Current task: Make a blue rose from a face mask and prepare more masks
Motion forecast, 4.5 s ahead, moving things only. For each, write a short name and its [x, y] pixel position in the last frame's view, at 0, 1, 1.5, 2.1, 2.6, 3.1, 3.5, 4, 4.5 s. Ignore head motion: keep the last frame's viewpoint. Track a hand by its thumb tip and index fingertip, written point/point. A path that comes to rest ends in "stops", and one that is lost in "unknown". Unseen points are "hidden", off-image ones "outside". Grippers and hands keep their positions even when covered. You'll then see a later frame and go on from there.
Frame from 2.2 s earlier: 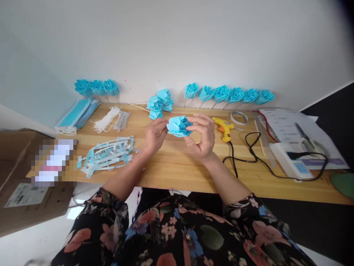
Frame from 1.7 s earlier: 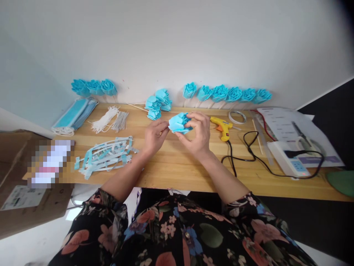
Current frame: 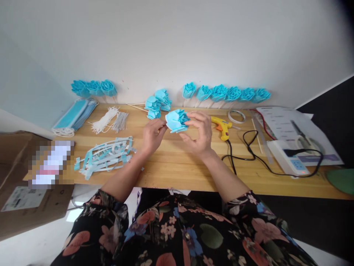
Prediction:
right hand: [180, 134]/[184, 123] [178, 131]/[183, 127] [194, 128]/[187, 120] [183, 128]/[185, 129] [180, 132]/[184, 124] [189, 124]/[185, 124] [177, 131]/[183, 123] [194, 124]/[191, 119] [177, 131]/[183, 126]

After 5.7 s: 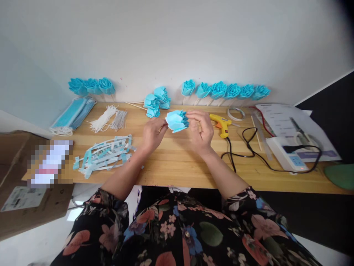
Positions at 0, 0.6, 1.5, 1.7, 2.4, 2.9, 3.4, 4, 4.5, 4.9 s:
left hand: [166, 124]/[166, 130] [165, 123]/[165, 128] [168, 122]/[169, 120] [174, 127]/[169, 122] [177, 127]/[172, 127] [176, 127]/[171, 128] [177, 128]/[174, 130] [177, 127]/[172, 130] [178, 126]/[171, 129] [170, 120]/[168, 124]
right hand: [191, 122]/[187, 119] [175, 132]/[185, 110] [182, 123]/[186, 123] [181, 124]/[185, 123] [178, 126]/[182, 126] [177, 126]/[180, 126] [176, 127]/[178, 126] [177, 126]/[180, 128] [178, 125]/[179, 127] [181, 122]/[181, 124]

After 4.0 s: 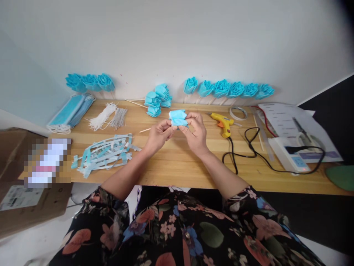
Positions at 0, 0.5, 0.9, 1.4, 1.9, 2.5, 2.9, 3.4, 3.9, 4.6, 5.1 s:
blue mask rose on a wooden stick: [178, 118] [177, 119] [180, 117] [182, 116] [181, 119] [176, 133] [113, 72] [151, 82] [150, 88] stops
left hand: [180, 127]/[174, 129] [180, 125]/[173, 128] [172, 119]/[169, 122] [166, 123]/[170, 125] [169, 123]/[171, 126] [174, 127]/[172, 131] [132, 90]/[136, 90] [138, 86]/[142, 88] [137, 94]/[140, 93] [145, 93]/[145, 95] [142, 94]/[144, 96]
right hand: [180, 125]/[182, 127] [180, 124]/[181, 126] [183, 121]/[183, 124] [186, 120]/[187, 119] [178, 131]/[189, 100] [171, 145]/[171, 120] [191, 139]/[189, 117] [209, 165]/[207, 153] [207, 166]/[203, 155] stops

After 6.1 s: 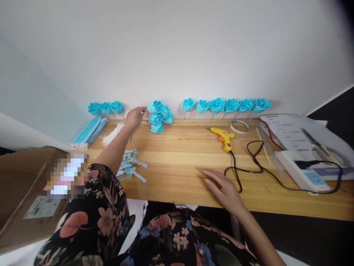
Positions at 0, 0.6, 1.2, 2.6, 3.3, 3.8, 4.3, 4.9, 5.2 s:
left hand: [142, 114]/[147, 109] [132, 114]/[136, 107] [158, 133]/[160, 134] [148, 120]/[147, 118] [149, 121]/[150, 120] [153, 119]/[154, 122] [148, 120]/[149, 120] [158, 119]/[150, 113] [156, 117]/[150, 112]
right hand: [206, 179]/[201, 173] [205, 181]/[198, 174] [199, 149]/[194, 142] [169, 123]/[168, 125] [175, 119]/[171, 114] stops

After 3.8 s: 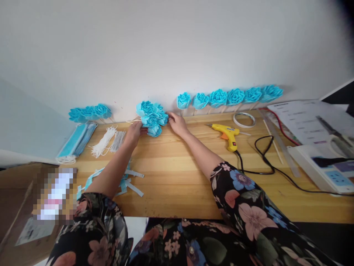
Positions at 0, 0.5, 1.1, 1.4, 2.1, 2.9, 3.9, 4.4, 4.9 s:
left hand: [145, 121]/[146, 124] [140, 123]/[140, 122] [150, 121]/[142, 114] [147, 119]/[141, 113] [148, 118]/[143, 113] [144, 118]/[143, 117] [151, 123]/[147, 120] [140, 116]/[142, 119] [138, 117]/[138, 119]
right hand: [170, 118]/[165, 113] [171, 118]/[166, 111] [172, 118]/[165, 112] [171, 118]/[166, 112] [169, 116]/[168, 112] [161, 116]/[160, 117] [168, 114]/[164, 114] [173, 113]/[169, 110] [172, 114]/[167, 111]

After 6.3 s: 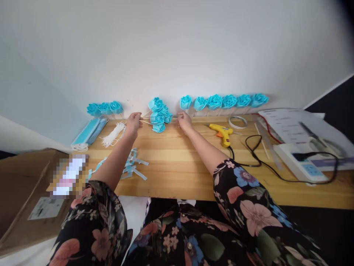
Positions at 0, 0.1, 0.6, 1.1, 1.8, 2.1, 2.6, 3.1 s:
black glue gun power cord: [253, 165] [253, 165] [253, 165] [253, 165] [253, 165] [251, 163] [252, 158] [262, 156]
left hand: [140, 114]/[141, 114] [140, 115]/[142, 115] [166, 149]/[164, 155] [182, 180]/[181, 186] [182, 180]/[181, 186] [182, 179]/[180, 185] [182, 180]/[180, 185] [153, 169]/[156, 169]
right hand: [178, 117]/[174, 114] [181, 122]/[177, 119] [244, 177]/[238, 170] [233, 180]/[233, 168] [234, 180]/[233, 168] [260, 173]/[256, 161] [264, 158]/[259, 153] [272, 156]/[267, 152]

